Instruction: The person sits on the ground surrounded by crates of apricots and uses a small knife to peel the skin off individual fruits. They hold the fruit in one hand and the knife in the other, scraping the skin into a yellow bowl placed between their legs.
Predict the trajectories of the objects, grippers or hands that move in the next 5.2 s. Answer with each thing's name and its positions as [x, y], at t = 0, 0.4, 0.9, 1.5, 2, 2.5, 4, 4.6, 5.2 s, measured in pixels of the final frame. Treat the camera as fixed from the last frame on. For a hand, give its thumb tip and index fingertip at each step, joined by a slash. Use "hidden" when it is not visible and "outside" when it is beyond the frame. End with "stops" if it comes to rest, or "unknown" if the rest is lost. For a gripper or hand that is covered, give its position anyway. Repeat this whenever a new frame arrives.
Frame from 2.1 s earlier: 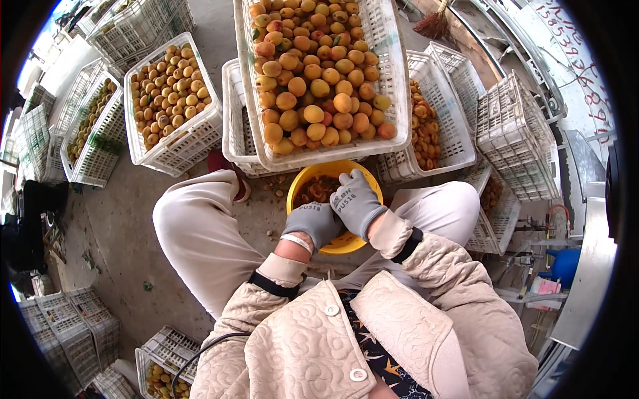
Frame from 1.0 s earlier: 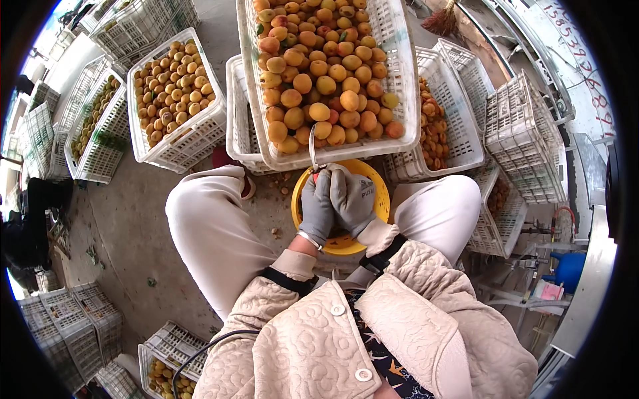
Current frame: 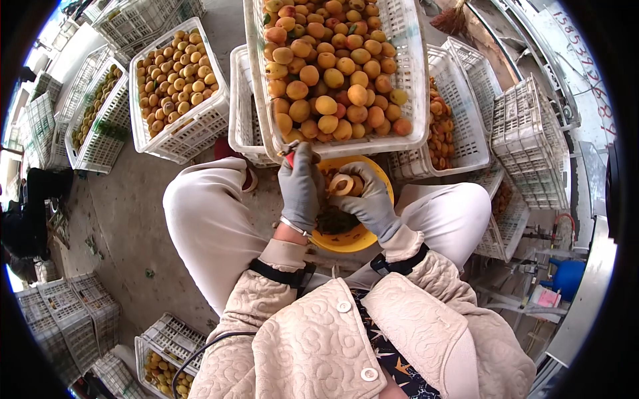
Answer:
curved knife with red handle: [287, 154] [282, 156] [329, 154] [330, 156] [334, 154] [342, 148] [360, 166] [358, 168] [355, 192]
apricot: [340, 185] [339, 203] [349, 198] [360, 192] hidden hidden hidden hidden hidden
apricot: [375, 117] [375, 117] [375, 117] [375, 117] [376, 115] [370, 164] [364, 163] [362, 167] [372, 185]
left hand: [303, 145]/[313, 159] [297, 149]/[311, 166] [347, 162]/[350, 175] [338, 167]/[337, 174] [343, 169]/[342, 172] [341, 167]/[347, 178] [357, 181]/[355, 187] [352, 187]/[355, 191] [352, 199]/[338, 203]
right hand: [333, 196]/[340, 173] [328, 216]/[334, 194] [330, 215]/[339, 206] [355, 194]/[360, 182] [375, 125]/[384, 100] [387, 144]/[366, 157] [380, 152]/[359, 157] [366, 174]/[358, 156] [374, 186]/[370, 173]

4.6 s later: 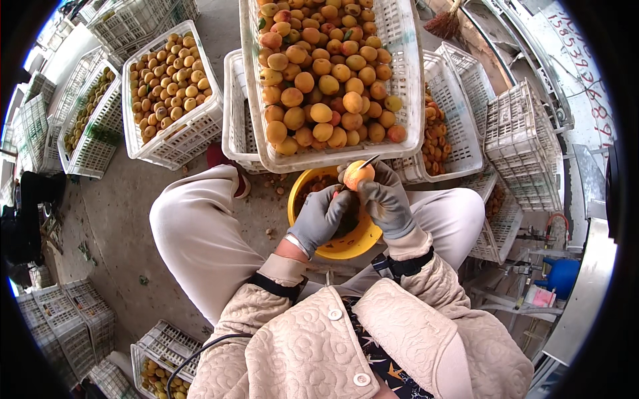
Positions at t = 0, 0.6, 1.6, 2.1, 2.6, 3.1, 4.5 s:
curved knife with red handle: [353, 176] [350, 199] [314, 163] [318, 159] [275, 163] [321, 159] [339, 164]
apricot: [358, 176] [368, 195] [345, 186] [334, 182] [333, 205] hidden [380, 179]
left hand: [348, 195]/[350, 199] [348, 207]/[333, 211] [325, 174]/[334, 175] [322, 167]/[328, 169] [289, 155]/[304, 173] [337, 166]/[341, 179] [351, 190]/[352, 190]
right hand: [363, 183]/[354, 164] [369, 194]/[366, 181] [334, 181]/[330, 177] [331, 191]/[329, 169] [320, 215]/[330, 195] [326, 219]/[332, 204] [371, 188]/[380, 167]

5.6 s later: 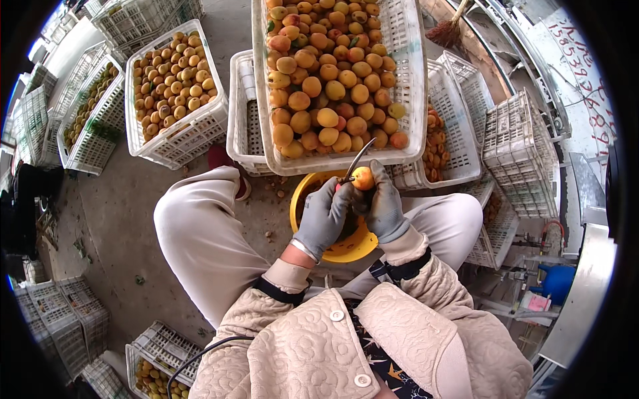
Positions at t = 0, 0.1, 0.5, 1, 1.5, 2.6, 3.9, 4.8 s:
curved knife with red handle: [351, 169] [351, 168] [353, 175] [347, 166] [344, 167] [351, 176] [329, 184] [311, 160]
apricot: [362, 179] [361, 179] [360, 185] [360, 168] [359, 168] [357, 172] [368, 189] [335, 191]
left hand: [347, 187]/[350, 191] [347, 187]/[350, 192] [351, 191]/[352, 201] [344, 185]/[345, 191] [342, 187]/[346, 194] [350, 193]/[349, 195] [334, 199]/[322, 198] [320, 173]/[334, 172]
right hand: [375, 162]/[358, 178] [374, 162]/[357, 178] [369, 171]/[353, 180] [368, 167]/[355, 162] [374, 167]/[361, 149] [368, 170]/[355, 164] [362, 197]/[363, 184] [344, 184]/[336, 174]

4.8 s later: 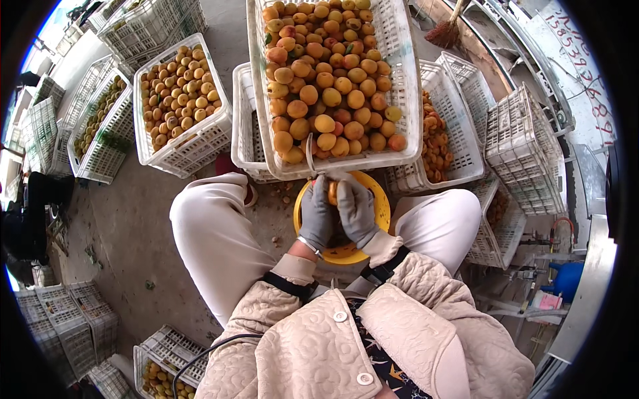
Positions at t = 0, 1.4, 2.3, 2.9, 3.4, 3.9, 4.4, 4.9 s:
curved knife with red handle: [310, 165] [284, 171] [379, 201] [333, 173] [345, 173] [347, 182] [327, 159] [354, 176]
apricot: [333, 193] [339, 215] [355, 209] [366, 205] [363, 202] hidden hidden hidden
apricot: hidden hidden hidden hidden hidden hidden [362, 154] [358, 182]
left hand: [319, 176]/[333, 175] [301, 167]/[314, 183] [362, 197]/[361, 194] [347, 190]/[350, 195] [356, 192]/[358, 193] [352, 198]/[343, 192] [329, 179]/[337, 184] [350, 192]/[346, 194]
right hand: [341, 185]/[334, 177] [324, 229]/[326, 209] [334, 221]/[337, 212] [355, 210]/[356, 202] [354, 212]/[364, 195] [380, 136]/[381, 104] [373, 145]/[362, 144] [371, 164]/[358, 175]

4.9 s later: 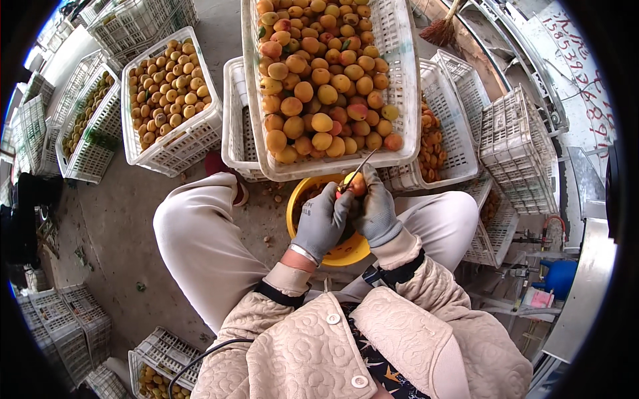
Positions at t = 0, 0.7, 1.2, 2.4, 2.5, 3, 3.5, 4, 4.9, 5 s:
curved knife with red handle: [351, 178] [329, 165] [345, 176] [348, 203] [349, 206] [337, 199] [331, 190] [297, 160] [279, 172] [291, 168]
apricot: [355, 184] [358, 169] [354, 173] [366, 198] [367, 200] [361, 196] [348, 192] [333, 187] [337, 216] [338, 218]
left hand: [347, 194]/[343, 196] [329, 181]/[336, 210] [344, 190]/[344, 195] [351, 216]/[348, 219] [350, 217]/[343, 220] [337, 210]/[324, 215] [345, 191]/[337, 185] [308, 170]/[328, 172] [298, 163]/[313, 181] [312, 166]/[324, 184]
right hand: [369, 165]/[355, 176] [377, 161]/[358, 161] [372, 164]/[351, 163] [365, 215]/[360, 187] [367, 217]/[360, 190] [360, 199]/[359, 187] [350, 183]/[332, 191] [354, 175]/[338, 168] [322, 227]/[326, 211] [322, 228]/[327, 212]

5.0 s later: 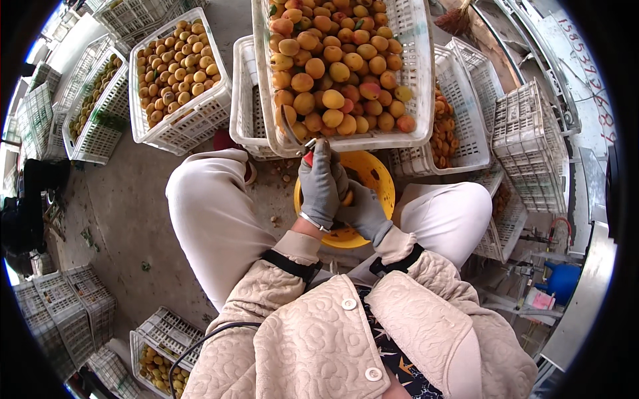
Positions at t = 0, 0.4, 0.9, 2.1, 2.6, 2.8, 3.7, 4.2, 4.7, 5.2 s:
curved knife with red handle: [300, 144] [347, 154] [340, 153] [354, 152] [328, 138] [337, 142] [356, 160] [359, 156] [361, 164] [353, 157]
apricot: [346, 198] [363, 196] [386, 191] hidden hidden hidden hidden hidden hidden hidden
left hand: [321, 143]/[333, 161] [360, 164]/[357, 168] [355, 177]/[357, 175] [348, 168]/[351, 173] [330, 155]/[340, 167] [336, 159]/[345, 170] [357, 173]/[358, 183] [357, 171]/[357, 176] [362, 176]/[357, 180] [352, 172]/[354, 180]
right hand: [329, 208]/[336, 192] [345, 202]/[354, 187] [371, 196]/[380, 183] [377, 142]/[360, 158] [381, 144]/[366, 137] [382, 143]/[364, 145] [366, 152]/[355, 160] [393, 139]/[366, 145] [386, 146]/[362, 152] [373, 156]/[360, 146]

